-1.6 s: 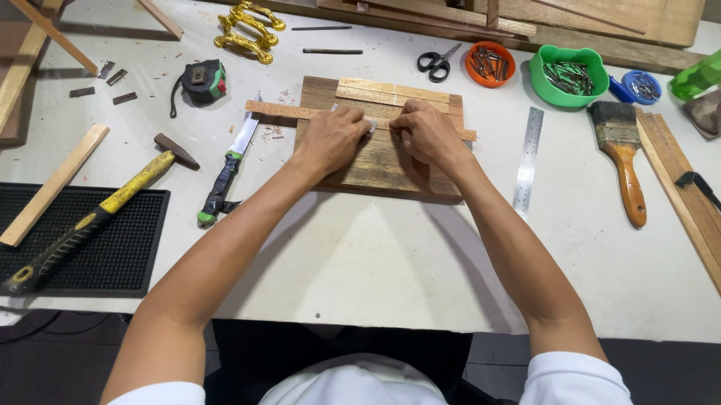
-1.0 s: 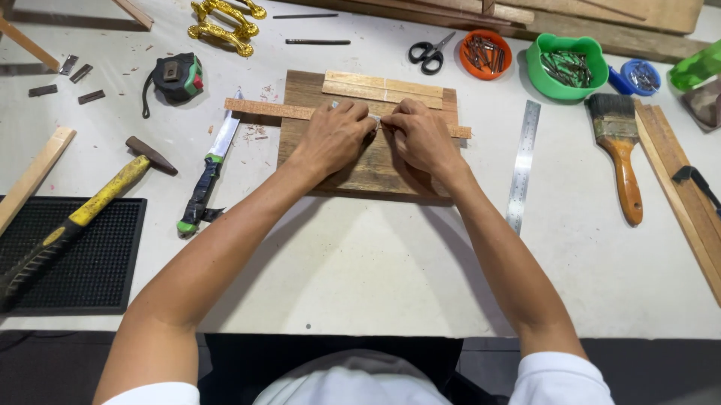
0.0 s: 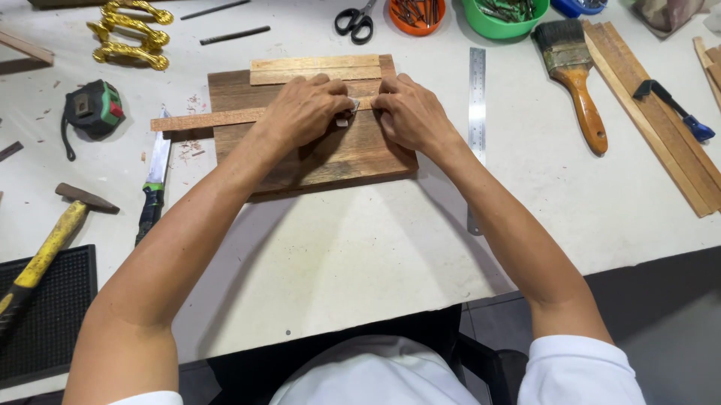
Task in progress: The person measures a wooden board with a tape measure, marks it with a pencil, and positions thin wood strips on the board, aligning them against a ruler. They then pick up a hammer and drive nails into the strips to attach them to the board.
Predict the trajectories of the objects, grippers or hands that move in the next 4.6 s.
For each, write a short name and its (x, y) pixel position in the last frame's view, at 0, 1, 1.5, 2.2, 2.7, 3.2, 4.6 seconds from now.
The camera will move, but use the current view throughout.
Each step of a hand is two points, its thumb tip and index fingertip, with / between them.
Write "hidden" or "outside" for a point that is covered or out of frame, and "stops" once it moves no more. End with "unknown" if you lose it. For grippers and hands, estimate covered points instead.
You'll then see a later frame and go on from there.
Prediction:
long reddish-brown wood strip: (282, 114) (289, 110) (283, 112) (288, 116) (296, 108) (269, 106) (273, 112)
folded piece of sandpaper: (350, 106) (328, 113) (348, 105) (346, 109) (307, 108) (228, 121) (254, 136)
left hand: (334, 107)/(349, 103) (307, 109)/(327, 109) (337, 101)/(349, 99) (335, 111)/(347, 107) (309, 123)/(313, 116) (217, 134)/(227, 119) (236, 122)/(230, 110)
right hand: (385, 109)/(377, 104) (377, 104)/(379, 104) (365, 101)/(370, 100) (372, 105)/(375, 106) (328, 108)/(325, 109) (286, 101)/(280, 107) (269, 133)/(271, 118)

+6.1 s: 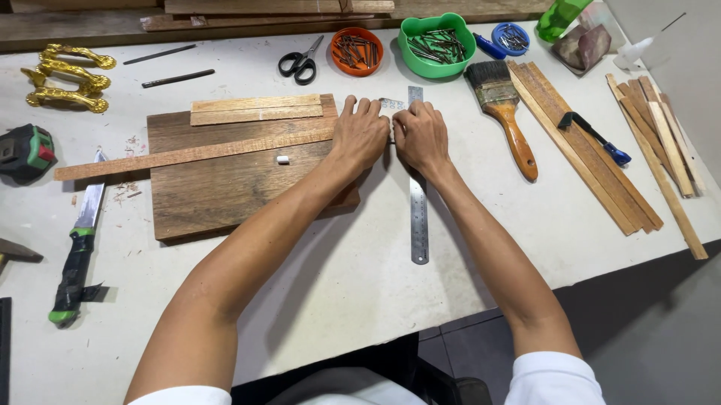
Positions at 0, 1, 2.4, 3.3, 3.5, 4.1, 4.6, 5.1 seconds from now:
long reddish-brown wood strip: (214, 152) (213, 142) (293, 132) (9, 232) outside outside outside outside
left hand: (378, 128)/(373, 132) (203, 154)/(198, 149) (288, 139)/(295, 143) outside outside outside outside outside
right hand: (396, 124)/(397, 121) (244, 152)/(242, 135) (334, 124)/(344, 108) (14, 227)/outside outside outside outside outside

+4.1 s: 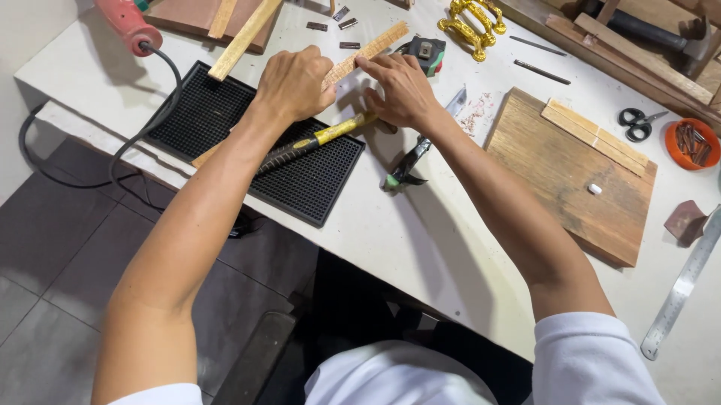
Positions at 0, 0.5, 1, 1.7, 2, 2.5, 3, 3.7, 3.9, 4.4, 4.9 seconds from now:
long reddish-brown wood strip: (304, 92) (321, 81) (321, 89) (318, 103) stops
short pale wood strip: (598, 130) (598, 130) (598, 130) (598, 130) (598, 130) (617, 123) (622, 133) (631, 132) (613, 127) (542, 121) (559, 131)
left hand: (331, 89)/(314, 82) (335, 89)/(323, 78) (335, 90)/(326, 77) (499, 118)/(510, 92) (561, 167)/(572, 148) (605, 147)/(613, 128) (624, 128)/(623, 121) (628, 124)/(629, 120) (609, 128)/(609, 126) (548, 133)/(549, 123) (569, 138)/(567, 130)
right hand: (369, 91)/(358, 56) (360, 81)/(356, 56) (362, 85)/(361, 61) (527, 132)/(533, 94) (613, 158)/(629, 126) (654, 159)/(668, 134) (669, 154)/(675, 147) (668, 160)/(684, 150) (650, 155)/(666, 144) (585, 146)/(593, 122) (633, 151)/(638, 138)

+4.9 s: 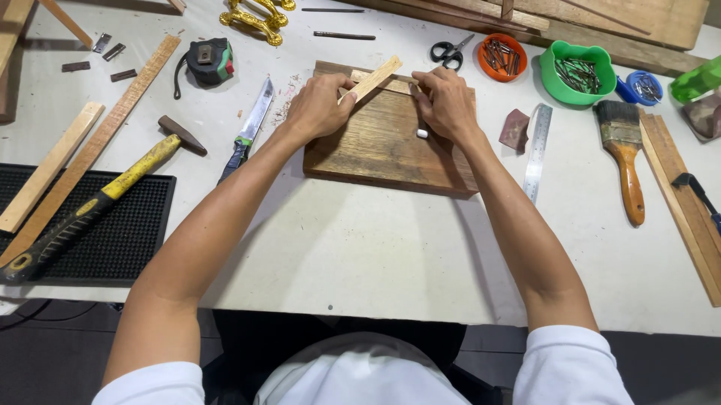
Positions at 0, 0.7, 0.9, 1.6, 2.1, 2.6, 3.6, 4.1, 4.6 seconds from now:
short pale wood strip: (360, 91) (340, 102) (326, 111) (314, 125) (324, 124) (328, 126) (326, 132) (327, 126) (298, 109)
short pale wood strip: (403, 87) (380, 92) (388, 91) (396, 93) (383, 84) (386, 87) (384, 85) (385, 80) (366, 79)
left hand: (351, 98)/(352, 90) (333, 111)/(333, 99) (321, 121)/(317, 98) (319, 117)/(309, 98) (332, 115)/(318, 101) (325, 86)/(319, 62) (327, 92)/(322, 79) (335, 82)/(325, 70) (466, 132)/(468, 117)
right hand: (415, 91)/(415, 77) (390, 97)/(390, 91) (387, 93)/(387, 87) (354, 89)/(353, 81) (337, 77)/(331, 64) (338, 78)/(333, 68) (334, 87)/(332, 75) (361, 94)/(356, 66) (503, 143)/(506, 115)

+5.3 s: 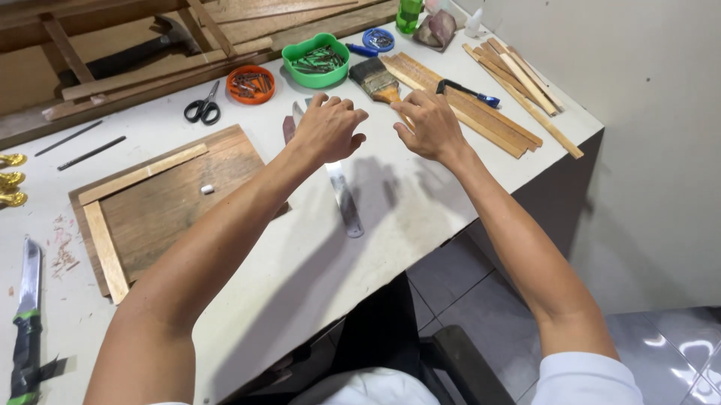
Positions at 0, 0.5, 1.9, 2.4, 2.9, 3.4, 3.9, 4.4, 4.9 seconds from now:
small nail: hidden hidden hidden hidden (365, 30) (328, 65) (226, 111) (66, 159) (67, 157)
left hand: (361, 139)/(358, 124) (375, 60)/(375, 46) (377, 32)/(380, 34) (385, 19)/(383, 12) (361, 33)/(359, 33) (326, 70)/(323, 71) (227, 118)/(225, 117) (60, 165)/(52, 159) (61, 171)/(57, 163)
right hand: (397, 127)/(395, 109) (413, 55)/(410, 36) (403, 34)/(403, 41) (406, 26)/(400, 25) (372, 35)/(370, 31) (333, 68)/(331, 65) (233, 113)/(231, 110) (78, 158)/(79, 155) (81, 153)/(77, 151)

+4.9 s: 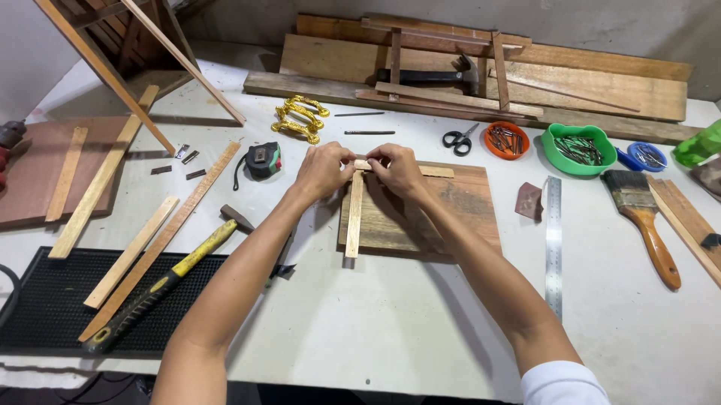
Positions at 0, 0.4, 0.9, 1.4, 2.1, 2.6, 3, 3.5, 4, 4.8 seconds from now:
hammer with yellow and black handle: (180, 270) (180, 270) (180, 270) (180, 270) (180, 270) (180, 270) (180, 270) (163, 296) (193, 256) (305, 187)
left hand: (354, 167)/(354, 160) (360, 168)/(365, 159) (362, 171)/(366, 162) (370, 161)/(365, 165) (343, 166)/(339, 157) (229, 213)/(219, 192) (159, 268)/(145, 248) (181, 309)/(161, 293) (211, 268)/(201, 257) (333, 188)/(322, 183)
right hand: (369, 160)/(367, 157) (370, 165)/(369, 164) (370, 165)/(369, 164) (369, 168)/(368, 169) (373, 161)/(371, 150) (254, 207)/(240, 189) (191, 260)/(170, 247) (206, 275)/(190, 269) (247, 240)/(237, 234) (373, 174)/(375, 165)

